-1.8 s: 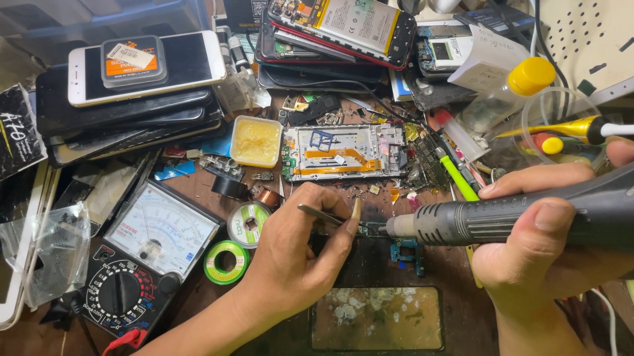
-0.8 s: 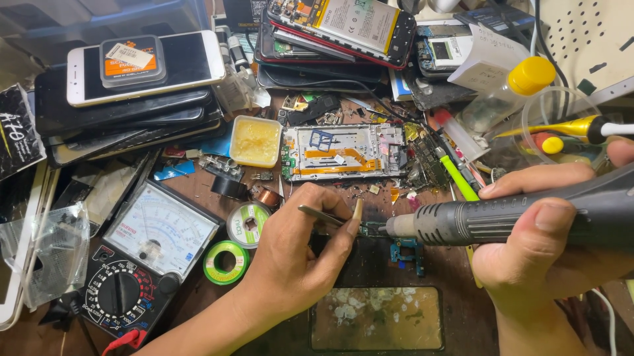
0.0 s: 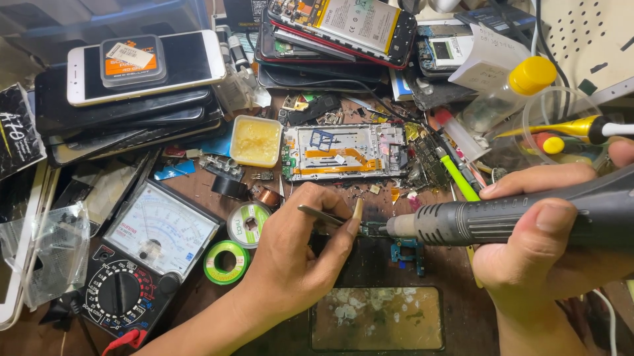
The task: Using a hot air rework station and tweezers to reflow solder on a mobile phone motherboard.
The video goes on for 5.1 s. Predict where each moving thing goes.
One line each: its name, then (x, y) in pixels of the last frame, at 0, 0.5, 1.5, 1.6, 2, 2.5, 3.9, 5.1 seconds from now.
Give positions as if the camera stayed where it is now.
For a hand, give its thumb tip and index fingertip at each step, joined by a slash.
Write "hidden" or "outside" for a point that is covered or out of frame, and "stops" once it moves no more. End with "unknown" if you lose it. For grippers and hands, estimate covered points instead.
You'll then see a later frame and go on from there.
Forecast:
right hand: (551, 200)/(566, 180) (548, 203)/(601, 187) (548, 201)/(601, 173) (549, 200)/(570, 178) (548, 199)/(586, 176) (548, 200)/(603, 187) (547, 199)/(560, 183) (543, 205)/(501, 215)

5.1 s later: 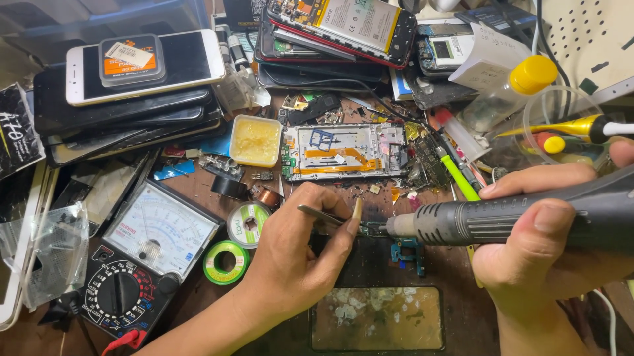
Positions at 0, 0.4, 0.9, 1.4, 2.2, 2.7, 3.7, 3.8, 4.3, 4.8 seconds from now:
right hand: (544, 205)/(502, 215) (546, 203)/(501, 215) (544, 199)/(505, 213) (545, 193)/(588, 167) (533, 202)/(497, 215) (536, 202)/(500, 222) (542, 200)/(543, 181) (549, 195)/(599, 168) (546, 197)/(592, 170) (547, 197)/(594, 169)

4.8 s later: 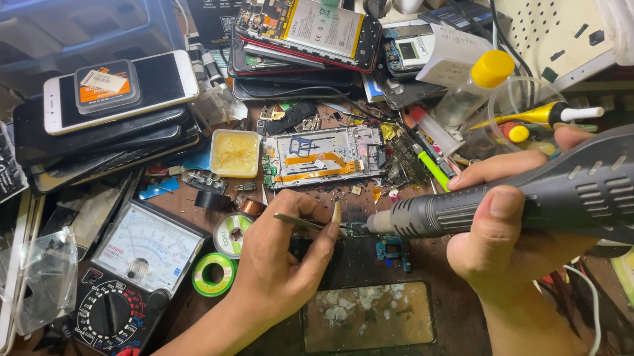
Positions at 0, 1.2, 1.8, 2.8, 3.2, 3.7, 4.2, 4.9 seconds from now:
dark gray hot air gun: (532, 199) (526, 203) (532, 200) (548, 197) (565, 201) (566, 199) (554, 207) (549, 205)
metal tweezers: (309, 223) (296, 220) (299, 222) (288, 222) (291, 221) (289, 223) (302, 223) (306, 226)
left hand: (332, 225)/(323, 222) (323, 217)/(310, 216) (324, 221)/(311, 218) (317, 223)/(307, 222) (324, 220)/(310, 219) (323, 220)/(309, 221) (329, 223)/(316, 220) (331, 226)/(322, 221)
right hand: (497, 187)/(542, 156) (486, 193)/(471, 197) (490, 194)/(462, 208) (503, 191)/(474, 183) (515, 195)/(492, 185) (523, 193)/(496, 187) (513, 199)/(509, 178) (509, 197)/(476, 209)

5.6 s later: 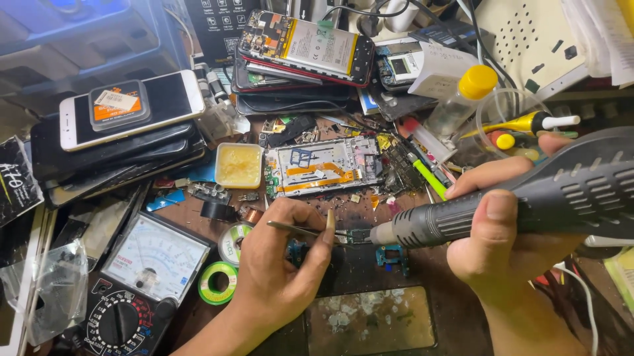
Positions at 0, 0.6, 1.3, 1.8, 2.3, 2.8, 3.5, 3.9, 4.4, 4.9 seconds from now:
right hand: (489, 197)/(474, 203) (484, 197)/(491, 180) (487, 195)/(476, 197) (493, 196)/(473, 211) (484, 198)/(513, 170) (501, 195)/(566, 163) (497, 194)/(510, 170) (483, 197)/(469, 204) (486, 193)/(468, 213) (485, 197)/(470, 197)

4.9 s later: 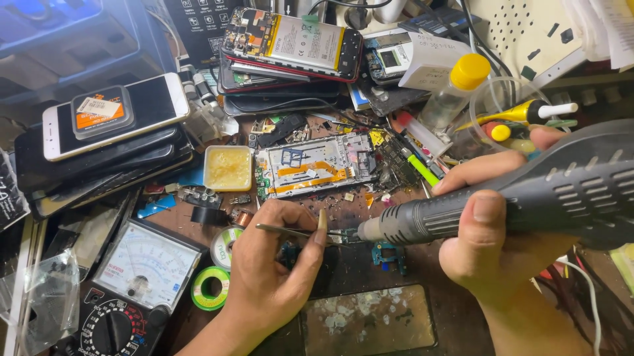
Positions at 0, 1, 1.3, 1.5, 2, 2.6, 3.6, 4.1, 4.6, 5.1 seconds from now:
right hand: (473, 194)/(462, 194) (472, 194)/(451, 206) (477, 192)/(453, 208) (469, 194)/(489, 169) (476, 192)/(454, 204) stops

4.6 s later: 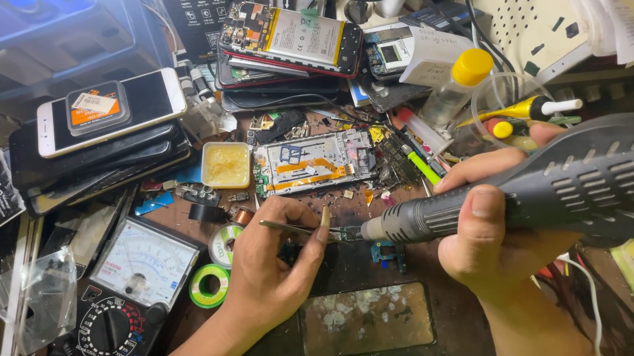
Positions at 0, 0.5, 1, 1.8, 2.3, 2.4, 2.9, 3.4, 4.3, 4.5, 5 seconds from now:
right hand: (471, 190)/(456, 201) (471, 192)/(456, 201) (472, 191)/(466, 187) (471, 191)/(447, 206) (469, 187)/(459, 189) (473, 187)/(449, 200) (463, 193)/(447, 201) (472, 188)/(459, 195) (464, 193)/(448, 204) (468, 190)/(454, 204) (467, 190)/(460, 193)

